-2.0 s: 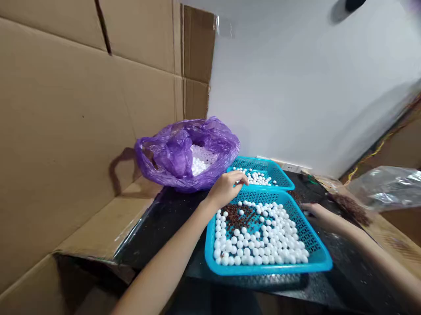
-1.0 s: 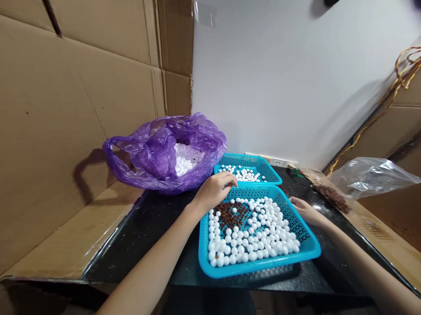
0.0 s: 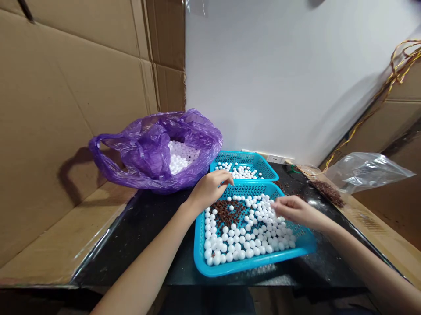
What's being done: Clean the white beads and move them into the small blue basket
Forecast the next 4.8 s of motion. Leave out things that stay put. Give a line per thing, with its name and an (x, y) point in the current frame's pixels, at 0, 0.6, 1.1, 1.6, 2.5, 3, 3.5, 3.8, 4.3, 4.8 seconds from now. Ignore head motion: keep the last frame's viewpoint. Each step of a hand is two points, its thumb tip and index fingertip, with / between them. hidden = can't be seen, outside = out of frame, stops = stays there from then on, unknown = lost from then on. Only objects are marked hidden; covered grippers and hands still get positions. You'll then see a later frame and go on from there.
small bunch of white beads: hidden hidden (315, 177) (314, 188) (310, 184) stops
left hand: (225, 182)/(233, 187) (226, 180)/(233, 184) (228, 175)/(232, 178) (228, 177)/(231, 178) (228, 180)/(231, 181) (227, 181)/(230, 180) (228, 182)/(230, 182) (228, 182)/(230, 182) (230, 181)/(234, 180) (233, 194)/(240, 195)
right hand: (271, 206)/(279, 218) (265, 243)/(264, 238) (314, 177)/(321, 184) (314, 173)/(308, 173) (303, 197)/(303, 195) (314, 176)/(310, 171) (290, 191)/(292, 181) (281, 177)/(282, 171) (296, 176)/(294, 174) (265, 176)/(260, 174)

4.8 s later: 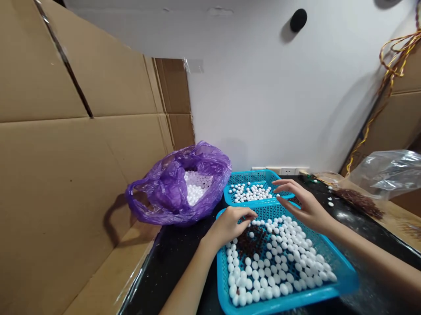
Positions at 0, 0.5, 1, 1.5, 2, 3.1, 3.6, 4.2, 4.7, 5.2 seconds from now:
left hand: (252, 219)/(259, 219) (248, 210)/(252, 207) (248, 206)/(251, 205) (247, 206)/(250, 206) (247, 206)/(250, 207) (236, 194)/(239, 192) (234, 193)/(238, 192) (236, 194)/(239, 193) (244, 202)/(247, 203) (245, 204)/(249, 206)
right hand: (280, 198)/(274, 196) (311, 198)/(307, 197) (300, 205)/(306, 192) (285, 192)/(284, 185) (289, 191)/(289, 194) (259, 190)/(270, 201) (230, 218)/(237, 222) (242, 209)/(238, 213) (267, 195)/(266, 197) (310, 210)/(309, 197)

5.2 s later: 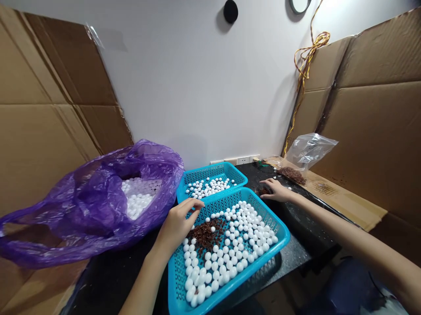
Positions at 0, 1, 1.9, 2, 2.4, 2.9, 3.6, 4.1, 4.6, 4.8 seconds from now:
large blue basket: (225, 244) (225, 244) (225, 244) (225, 244) (225, 244) (225, 244) (236, 246) (242, 249) (236, 254) (232, 252)
left hand: (199, 209)/(204, 209) (199, 209)/(203, 210) (199, 218)/(204, 216) (197, 222)/(202, 221) (157, 258)/(151, 250) (170, 254)/(159, 247) (167, 265)/(158, 274) (159, 289)/(144, 304) (174, 269)/(165, 277) (172, 267)/(163, 274)
right hand: (262, 197)/(260, 186) (246, 185)/(244, 182) (273, 210)/(272, 212) (281, 209)/(281, 210) (285, 216)/(282, 216) (290, 215)/(286, 216) (288, 223)/(292, 230) (298, 228)/(297, 234) (285, 237)/(288, 243) (281, 236)/(286, 241)

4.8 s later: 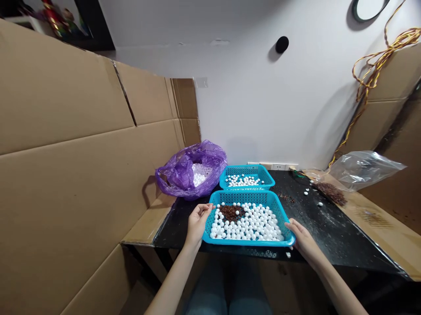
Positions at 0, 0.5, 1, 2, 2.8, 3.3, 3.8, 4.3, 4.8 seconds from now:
large blue basket: (246, 220) (241, 203) stops
single white bead: hidden hidden hidden hidden (237, 193) (248, 159) stops
left hand: (213, 207)/(208, 210) (176, 248)/(171, 253) (195, 237)/(186, 244) (239, 168)/(239, 170) (233, 169)/(234, 168) (243, 163)/(240, 161) (245, 164)/(241, 162) stops
right hand: (283, 222)/(288, 229) (311, 281)/(311, 281) (270, 257)/(273, 269) (240, 218)/(240, 221) (239, 196)/(236, 195) (247, 159)/(246, 160) (251, 159)/(249, 158) (249, 161)/(247, 160) (247, 161)/(246, 160)

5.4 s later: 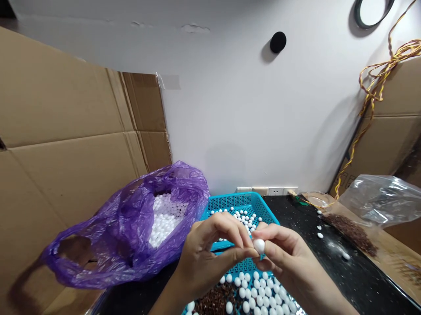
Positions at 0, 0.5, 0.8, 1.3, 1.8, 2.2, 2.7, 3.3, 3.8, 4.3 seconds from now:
single white bead: (259, 246) (261, 208) hidden hidden hidden hidden hidden hidden hidden hidden
handful of white beads: hidden hidden hidden hidden hidden hidden hidden (167, 227) (217, 250) outside
left hand: (255, 252)/(242, 253) (243, 236)/(239, 237) (235, 228)/(241, 235) (236, 230)/(241, 234) (240, 232)/(245, 234) (213, 203)/(212, 197) (181, 225)/(178, 221) (179, 218)/(176, 215) (223, 232)/(221, 249) outside
right hand: (260, 247)/(256, 241) (263, 211)/(257, 201) (263, 205)/(258, 193) (263, 206)/(258, 203) (259, 213)/(255, 212) (259, 219)/(257, 220) (273, 232)/(269, 233) (280, 242)/(274, 242) (286, 239)/(279, 241) (294, 242)/(286, 245)

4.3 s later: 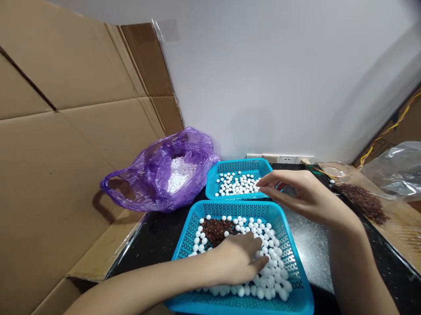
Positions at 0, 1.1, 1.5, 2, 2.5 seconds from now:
left hand: (267, 260)/(259, 255) (262, 239)/(263, 235) (256, 241)/(256, 235) (254, 251)/(256, 246) (264, 233)/(264, 229)
right hand: (265, 191)/(260, 193) (272, 190)/(266, 191) stops

